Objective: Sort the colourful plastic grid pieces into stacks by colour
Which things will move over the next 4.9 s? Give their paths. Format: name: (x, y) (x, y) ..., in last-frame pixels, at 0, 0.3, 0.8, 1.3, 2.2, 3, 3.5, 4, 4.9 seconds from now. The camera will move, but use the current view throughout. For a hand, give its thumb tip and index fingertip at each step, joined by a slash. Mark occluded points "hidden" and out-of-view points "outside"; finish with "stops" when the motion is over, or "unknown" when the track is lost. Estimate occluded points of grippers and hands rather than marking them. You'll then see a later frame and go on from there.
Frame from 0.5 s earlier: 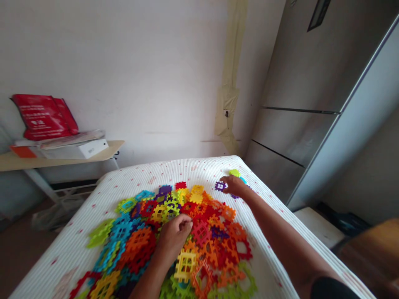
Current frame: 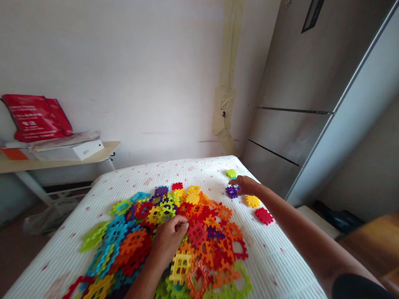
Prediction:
solid purple square piece: (161, 192) (161, 192) (161, 192) (161, 192) (168, 186) (189, 208) (182, 208) (183, 208) (245, 188)
left hand: (187, 223)/(189, 225) (187, 224)/(189, 225) (186, 224)/(189, 225) (170, 212)/(174, 210) (149, 215)/(140, 206) (190, 219)/(191, 220) (181, 214)/(183, 214) stops

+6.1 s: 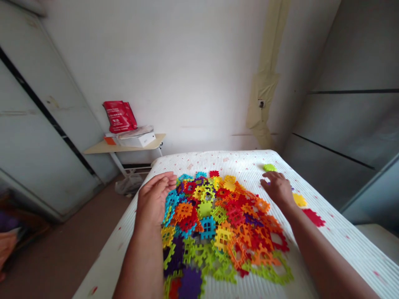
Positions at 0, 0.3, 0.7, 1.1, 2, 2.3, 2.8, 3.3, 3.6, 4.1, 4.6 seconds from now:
blue window grid piece: (172, 199) (172, 199) (172, 199) (172, 199) (172, 199) (172, 199) (174, 201) (178, 199) (196, 190) (221, 196) (263, 175)
left hand: (169, 177)/(172, 175) (156, 179)/(158, 175) (139, 179)/(138, 175) (135, 181)/(137, 173) (165, 195)/(168, 193) (166, 205)/(172, 196) (171, 205)/(173, 195) (174, 197)/(171, 196) (191, 189)/(187, 186) (216, 195)/(212, 196) (213, 190)/(209, 188)
right hand: (264, 179)/(263, 177) (255, 182)/(253, 181) (244, 189)/(241, 189) (238, 195)/(238, 200) (237, 198)/(238, 202) (239, 197)/(239, 202) (240, 197)/(240, 202) (240, 196)/(241, 200) (235, 195)/(233, 193) (220, 206)/(222, 194) (264, 179)/(266, 174)

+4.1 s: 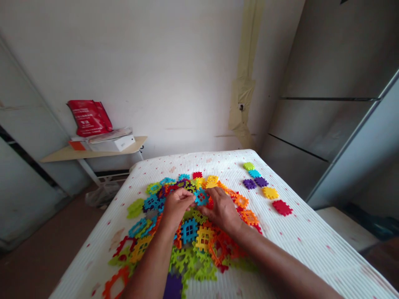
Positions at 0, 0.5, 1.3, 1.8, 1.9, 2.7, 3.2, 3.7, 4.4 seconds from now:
blue window grid piece: (201, 197) (241, 173) stops
solid lime green square piece: (187, 211) (187, 211) (187, 211) (187, 211) (187, 211) (188, 203) (189, 195) (194, 195) (195, 196)
left hand: (196, 196)/(192, 198) (193, 192)/(190, 190) (189, 190)/(187, 190) (182, 206)/(187, 205) (181, 209)/(187, 207) (184, 201)/(187, 198) (184, 192)/(182, 188) (188, 195)/(187, 184) (191, 193)/(191, 196)
right hand: (201, 207)/(203, 194) (242, 177)/(244, 172) (243, 176)/(245, 173) (237, 174)/(237, 174) (232, 175)/(233, 175) (217, 188)/(216, 187) (202, 197)/(201, 188) (198, 205)/(193, 188) (204, 202)/(193, 188)

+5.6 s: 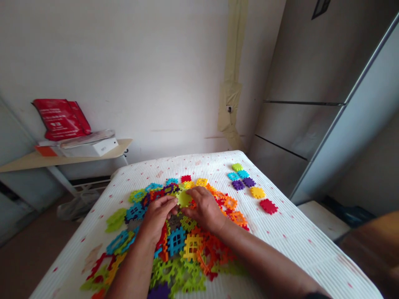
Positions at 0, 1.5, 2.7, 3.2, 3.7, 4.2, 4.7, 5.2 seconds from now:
solid lime green square piece: (185, 199) (236, 167) stops
lime green window grid piece: hidden (179, 206) (183, 210) (186, 204) (190, 200) (221, 167) stops
left hand: (180, 199)/(179, 202) (176, 196)/(177, 197) (177, 210)/(180, 207) (177, 205)/(183, 205) (184, 203)/(189, 206) (178, 200)/(184, 196) stops
right hand: (184, 208)/(185, 195) (238, 168)/(239, 166) (209, 192)/(207, 191) (199, 201)/(199, 198) (193, 210)/(197, 203) (224, 173)/(224, 165) (230, 170)/(226, 165) (223, 169)/(222, 167)

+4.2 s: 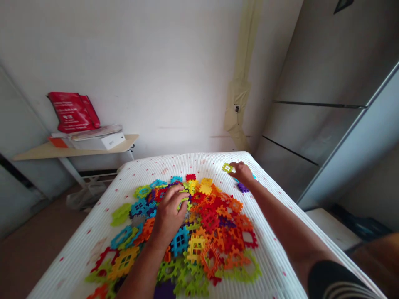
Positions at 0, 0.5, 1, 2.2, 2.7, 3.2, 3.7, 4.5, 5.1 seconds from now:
solid lime green square piece: hidden hidden hidden hidden (186, 192) (195, 197) (187, 206) (183, 200) (185, 198)
left hand: (184, 199)/(190, 196) (183, 198)/(187, 196) (183, 198)/(187, 197) (169, 199)/(175, 194) (173, 202)/(179, 197) (184, 201)/(185, 195) (185, 201)/(185, 197) (182, 197)/(177, 199) (182, 198)/(181, 191)
right hand: (230, 174)/(230, 165) (236, 171)/(231, 166) (228, 170)/(228, 168) (188, 186)/(186, 178) (190, 198)/(183, 189) (196, 191)/(192, 192) (193, 194)/(193, 190) (191, 202)/(183, 191) (194, 195)/(192, 189)

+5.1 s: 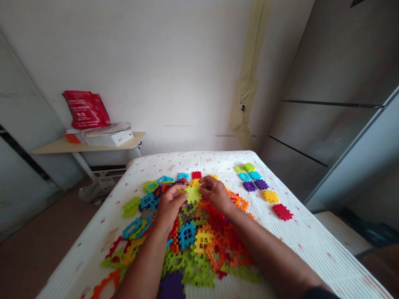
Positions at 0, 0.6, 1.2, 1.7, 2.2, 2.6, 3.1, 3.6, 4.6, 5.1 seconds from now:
solid lime green square piece: (193, 194) (194, 195) (197, 189) (249, 161) (248, 165) stops
lime green open frame piece: hidden hidden hidden (205, 190) (205, 190) (205, 190) (205, 190) (203, 191) (195, 193) (216, 170)
left hand: (189, 193)/(188, 187) (190, 193)/(187, 196) (190, 191)/(185, 192) (186, 190)/(183, 190) (185, 191)/(182, 190) (185, 191)/(183, 190) (187, 191)/(184, 191) (188, 192)/(186, 192) (189, 192)/(187, 192) (187, 189)/(185, 189)
right hand: (200, 191)/(199, 185) (197, 193)/(197, 187) (194, 195)/(197, 183) (247, 164)/(252, 162) (247, 167)/(251, 164) (246, 167)/(251, 165) (218, 180)/(217, 172) (204, 196)/(205, 189) (195, 197)/(199, 185) (214, 176)/(219, 172)

